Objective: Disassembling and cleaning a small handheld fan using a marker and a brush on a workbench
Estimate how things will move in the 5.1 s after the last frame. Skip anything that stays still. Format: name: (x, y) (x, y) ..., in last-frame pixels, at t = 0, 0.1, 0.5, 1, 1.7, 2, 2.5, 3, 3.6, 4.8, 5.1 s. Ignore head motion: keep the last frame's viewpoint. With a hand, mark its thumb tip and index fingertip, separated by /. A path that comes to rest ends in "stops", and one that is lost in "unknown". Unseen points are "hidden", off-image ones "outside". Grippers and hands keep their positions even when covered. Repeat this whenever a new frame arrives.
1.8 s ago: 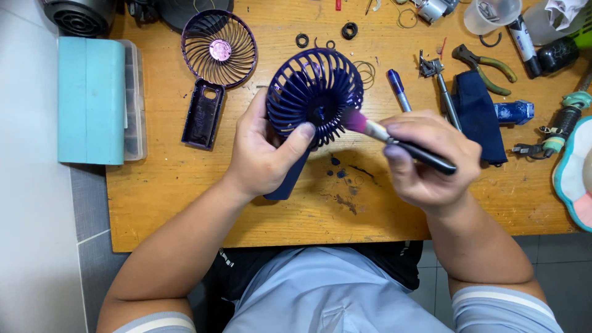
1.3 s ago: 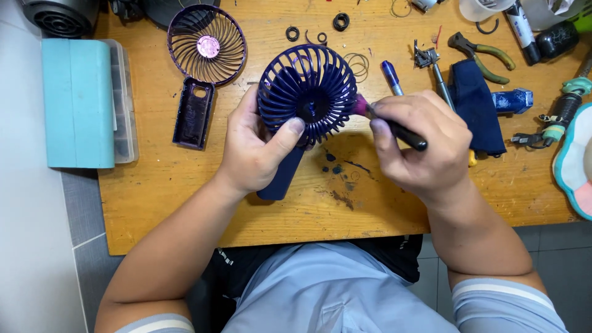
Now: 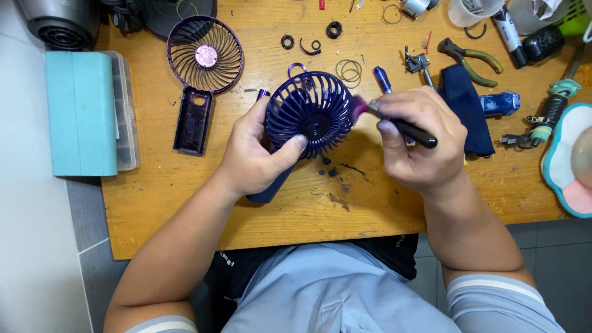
dark blue fan housing with handle: (303, 129) (303, 126) (304, 128) (302, 126) (302, 130) (301, 134) (305, 134) (307, 135) (311, 138) (318, 136) (320, 144)
makeup brush with pink bristles and black handle: (393, 122) (415, 121) (389, 133) (410, 123) (400, 126) (408, 126) (405, 128) (388, 143) (380, 142) (391, 146) (387, 137)
left hand: (304, 138)/(299, 112) (301, 136)/(295, 111) (301, 135)/(298, 112) (301, 135)/(298, 112) (304, 137)/(302, 114) (305, 139)/(303, 117) (309, 142)/(304, 124) (309, 147)/(303, 132) (310, 152)/(302, 135) (316, 159)/(308, 132) (313, 171)/(316, 136)
right hand: (384, 123)/(382, 115) (398, 120)/(394, 112) (380, 132)/(377, 122) (394, 123)/(388, 114) (390, 121)/(386, 113) (401, 121)/(393, 116) (381, 138)/(377, 125) (372, 145)/(367, 136) (370, 148)/(365, 137) (376, 151)/(372, 138) (368, 147)/(366, 136)

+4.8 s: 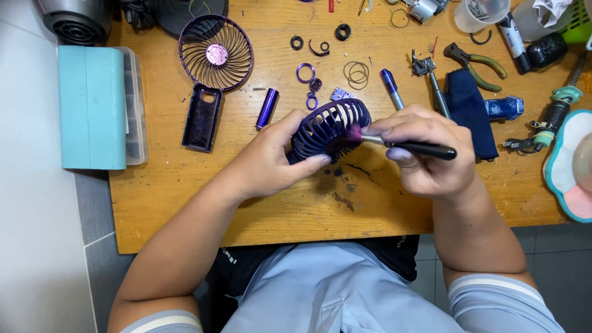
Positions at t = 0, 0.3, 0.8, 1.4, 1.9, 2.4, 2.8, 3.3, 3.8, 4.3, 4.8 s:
dark blue fan housing with handle: (327, 134) (329, 142) (327, 133) (322, 125) (326, 137) (331, 138) (326, 137) (329, 123) (329, 119) (331, 119) (322, 115)
makeup brush with pink bristles and black handle: (401, 144) (398, 136) (389, 148) (372, 151) (374, 150) (384, 145) (372, 153) (379, 153) (375, 156) (384, 154) (384, 166)
left hand: (324, 157)/(317, 131) (321, 168)/(325, 135) (318, 162)/(319, 126) (321, 154)/(319, 125) (328, 158)/(326, 130) (324, 165)/(325, 136) (323, 160)/(328, 130) (325, 150)/(323, 118) (327, 148)/(318, 112) (327, 149)/(320, 113) (325, 145)/(310, 111)
right hand: (387, 149)/(382, 137) (379, 145)/(376, 135) (380, 152)/(373, 140) (366, 152)/(362, 143) (365, 154)/(360, 145) (371, 150)/(371, 141) (368, 160)/(365, 147) (362, 154)/(374, 145) (364, 161)/(375, 147) (370, 150)/(378, 145) (368, 171)/(377, 155)

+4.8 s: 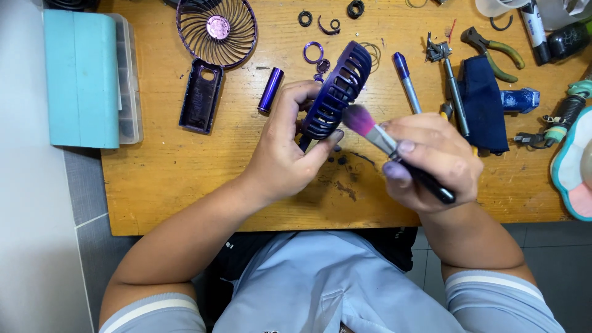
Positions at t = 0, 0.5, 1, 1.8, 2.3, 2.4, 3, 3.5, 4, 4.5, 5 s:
dark blue fan housing with handle: (334, 97) (340, 100) (342, 99) (342, 90) (344, 92) (345, 91) (342, 87) (343, 86) (333, 83) (334, 81) (332, 88)
makeup brush with pink bristles and black handle: (400, 155) (390, 152) (389, 150) (400, 144) (394, 138) (403, 133) (403, 136) (392, 151) (376, 140) (361, 155) (383, 142)
left hand: (335, 130)/(322, 92) (341, 134)/(329, 96) (332, 140)/(332, 92) (322, 133)/(331, 80) (319, 140)/(333, 85) (317, 140)/(332, 84) (316, 139)/(324, 78) (316, 136)/(322, 75) (315, 131)/(316, 70) (318, 130)/(311, 70) (315, 125)/(302, 63)
right hand: (383, 160)/(392, 144) (376, 149)/(384, 144) (378, 147)/(385, 140) (386, 144)/(394, 134) (385, 138)/(391, 129) (394, 129)/(400, 124) (396, 129)/(401, 124) (381, 150)/(385, 140) (363, 144)/(369, 134) (354, 158)/(357, 146) (373, 155)/(374, 137)

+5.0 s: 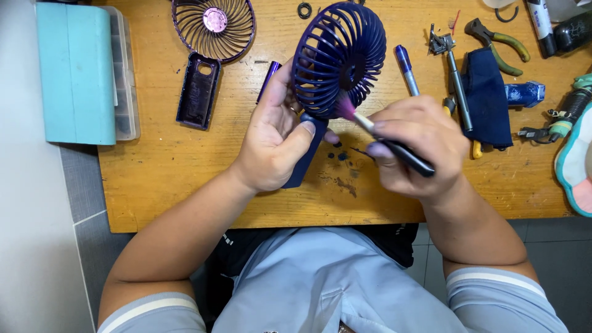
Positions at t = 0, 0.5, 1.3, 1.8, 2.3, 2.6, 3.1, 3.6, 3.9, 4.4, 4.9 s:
makeup brush with pink bristles and black handle: (384, 139) (400, 137) (367, 150) (345, 154) (381, 145) (388, 144) (369, 143) (406, 130) (412, 142) (376, 152) (414, 144)
left hand: (315, 121)/(301, 58) (310, 121)/(295, 56) (312, 122)/(304, 59) (315, 125)/(316, 72) (316, 119)/(307, 64) (318, 115)/(311, 70) (319, 113)/(312, 65) (318, 118)/(311, 65) (306, 123)/(309, 62) (302, 120)/(315, 69) (296, 126)/(318, 64)
right hand: (374, 152)/(375, 134) (379, 148)/(380, 132) (353, 163)/(350, 148) (340, 159)/(338, 147) (370, 148)/(372, 137) (378, 148)/(379, 135) (362, 144)/(363, 133) (387, 142)/(391, 130) (390, 151)/(395, 137) (367, 155)/(366, 142) (393, 158)/(396, 142)

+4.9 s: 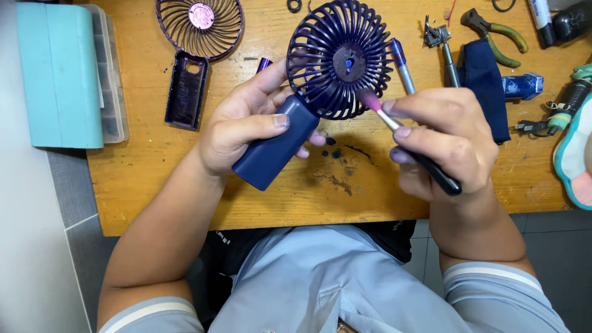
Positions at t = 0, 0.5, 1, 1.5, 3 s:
dark blue fan housing with handle: (326, 83) (320, 84) (315, 86) (336, 127) (296, 80)
makeup brush with pink bristles and black handle: (409, 142) (382, 159) (385, 138) (421, 117) (338, 158)
left hand: (286, 124)/(309, 59) (274, 125)/(304, 54) (270, 117)/(304, 59) (286, 136)/(337, 97) (293, 94)/(318, 83)
right hand: (387, 157)/(389, 140) (376, 165)/(374, 151) (378, 152)/(376, 134) (426, 128)/(439, 105) (335, 161)/(332, 147)

